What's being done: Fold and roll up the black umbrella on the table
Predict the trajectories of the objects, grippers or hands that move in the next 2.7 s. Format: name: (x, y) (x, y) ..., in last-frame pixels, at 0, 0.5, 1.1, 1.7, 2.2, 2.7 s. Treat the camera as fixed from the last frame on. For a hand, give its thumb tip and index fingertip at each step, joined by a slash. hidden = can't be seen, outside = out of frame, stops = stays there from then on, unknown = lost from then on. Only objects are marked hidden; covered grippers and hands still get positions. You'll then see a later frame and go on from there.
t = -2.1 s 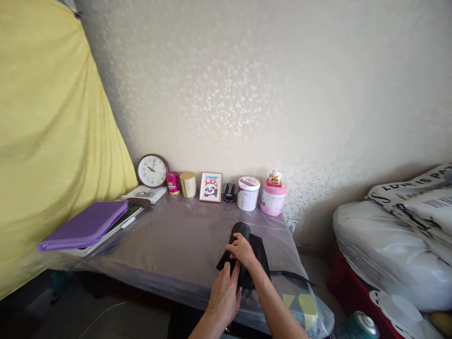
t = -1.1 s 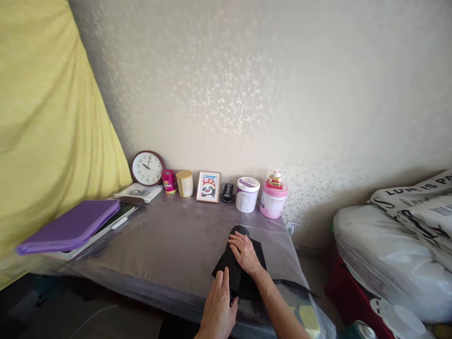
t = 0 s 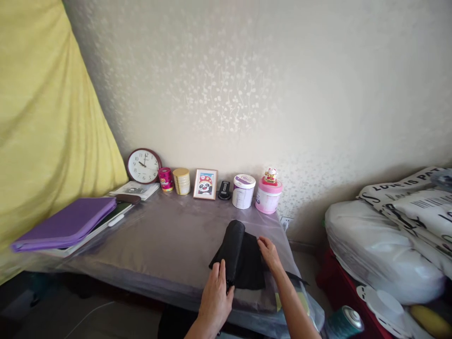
right hand: (260, 240)/(257, 237) (252, 242)/(253, 238) (238, 240)/(238, 233) (232, 240)/(234, 232) (233, 242)/(228, 240) (231, 239)/(242, 230)

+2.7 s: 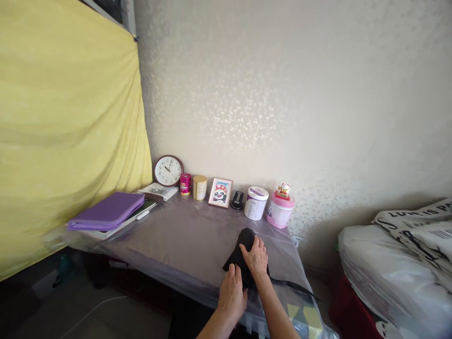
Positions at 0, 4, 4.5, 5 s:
black folding umbrella: (242, 256) (253, 250) (262, 253) (265, 258)
right hand: (244, 244)/(255, 237) (257, 237)/(262, 236) (272, 240)/(267, 233) (272, 244)/(267, 239)

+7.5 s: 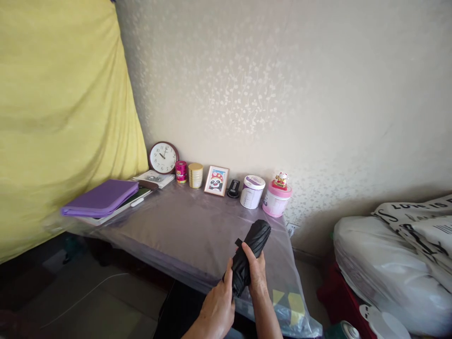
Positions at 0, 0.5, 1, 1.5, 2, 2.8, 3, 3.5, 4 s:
black folding umbrella: (249, 254) (245, 252) (241, 253) (240, 252) (240, 253) (237, 257) (237, 255) (239, 256) (225, 251)
left hand: (230, 301)/(230, 263) (237, 280)/(233, 246) (231, 280)/(235, 252) (231, 279)/(237, 257) (229, 281)/(232, 257) (217, 294)/(226, 260) (216, 293)/(226, 258) (216, 292)/(224, 259) (213, 268)/(206, 252)
right hand: (246, 245)/(248, 244) (245, 246)/(251, 243) (242, 250)/(240, 247) (246, 257)/(245, 256) (235, 249)/(233, 248) (237, 255)/(229, 244) (237, 254)/(229, 243) (257, 261)/(253, 260) (273, 258)/(268, 255)

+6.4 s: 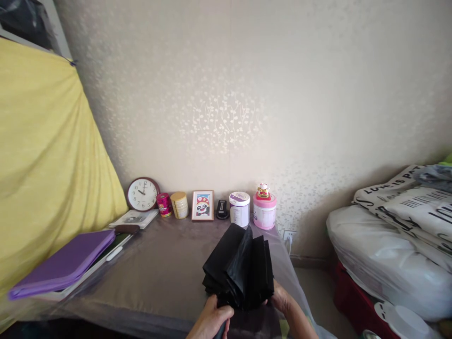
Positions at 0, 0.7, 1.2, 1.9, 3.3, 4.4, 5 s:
black folding umbrella: (237, 266) (246, 279) (250, 286) (248, 290) (249, 292) stops
left hand: (234, 309)/(232, 312) (235, 317)/(232, 295) (228, 331)/(229, 292) (227, 335)/(227, 291) outside/(235, 291) (234, 336)/(230, 295) (236, 329)/(230, 294)

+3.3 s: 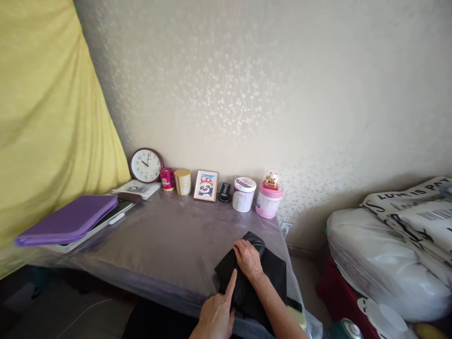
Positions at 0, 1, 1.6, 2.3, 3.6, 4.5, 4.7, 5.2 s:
right hand: (236, 246)/(233, 248) (257, 233)/(253, 236) (283, 274)/(280, 273) (245, 245)/(246, 240) (234, 269)/(226, 267) (254, 234)/(250, 231) (276, 246)/(275, 243) (279, 267)/(277, 268)

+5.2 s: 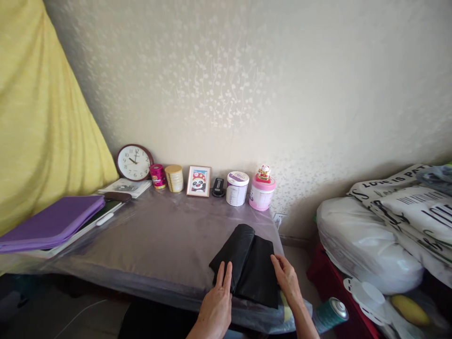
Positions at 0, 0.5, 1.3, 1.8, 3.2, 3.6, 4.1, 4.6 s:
black folding umbrella: (242, 262) (240, 261) (236, 261) (237, 257) (239, 260) (238, 257) (237, 257) (233, 258)
left hand: (225, 294)/(231, 263) (225, 296)/(230, 264) (222, 296)/(220, 272) (223, 297)/(236, 264) (223, 293)/(228, 261) (223, 289)/(225, 257) (222, 292)/(226, 259) (221, 296)/(227, 261)
right hand: (272, 256)/(270, 257) (254, 239)/(253, 242) (234, 236)/(234, 233) (228, 249)/(222, 249) (272, 248)/(269, 247) (266, 248)/(264, 251) (264, 244)/(261, 247) (243, 230)/(244, 228)

